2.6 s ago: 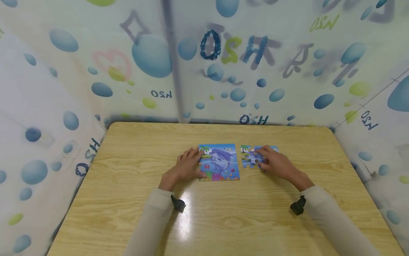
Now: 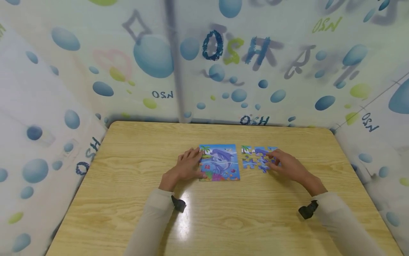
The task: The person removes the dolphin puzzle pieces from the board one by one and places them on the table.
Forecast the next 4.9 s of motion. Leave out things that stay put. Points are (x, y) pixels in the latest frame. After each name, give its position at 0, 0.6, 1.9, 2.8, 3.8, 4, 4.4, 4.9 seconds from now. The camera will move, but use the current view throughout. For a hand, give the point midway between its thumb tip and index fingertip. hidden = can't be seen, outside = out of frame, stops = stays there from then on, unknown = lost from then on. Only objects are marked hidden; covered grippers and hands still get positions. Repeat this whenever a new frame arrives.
corner puzzle piece with red fish and green coral: (206, 174) (206, 174) (207, 173) (208, 172) (231, 173) (239, 174) (247, 176) (249, 177)
right hand: (264, 161) (237, 162) (206, 173) (207, 173) (228, 174) (236, 175) (246, 177) (249, 178)

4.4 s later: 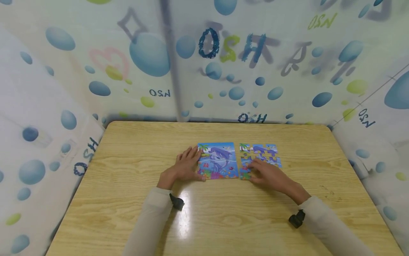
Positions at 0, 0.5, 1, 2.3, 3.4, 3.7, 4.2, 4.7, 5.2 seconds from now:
edge puzzle piece with pink coral: (217, 174) (217, 174) (217, 174) (217, 174) (217, 172) (217, 171) (219, 171) (234, 171) (250, 171)
right hand: (244, 175) (247, 176) (248, 175) (216, 171) (216, 170) (217, 169) (221, 168) (235, 168) (250, 170)

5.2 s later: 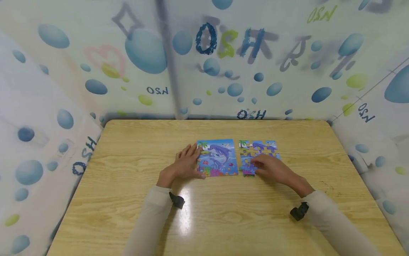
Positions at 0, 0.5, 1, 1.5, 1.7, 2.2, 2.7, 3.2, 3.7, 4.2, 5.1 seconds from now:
edge puzzle piece with pink coral: (249, 169) (260, 171) (264, 172) stops
blue corner puzzle piece with small red fish: (231, 169) (231, 169) (231, 169) (231, 169) (231, 169) (231, 169) (231, 169) (231, 169) (231, 168) (232, 167) (264, 166)
right hand: (249, 167) (262, 168) (266, 170) (266, 170) (266, 168) (251, 164) (232, 165) (227, 167) (227, 167) (227, 166) (257, 166)

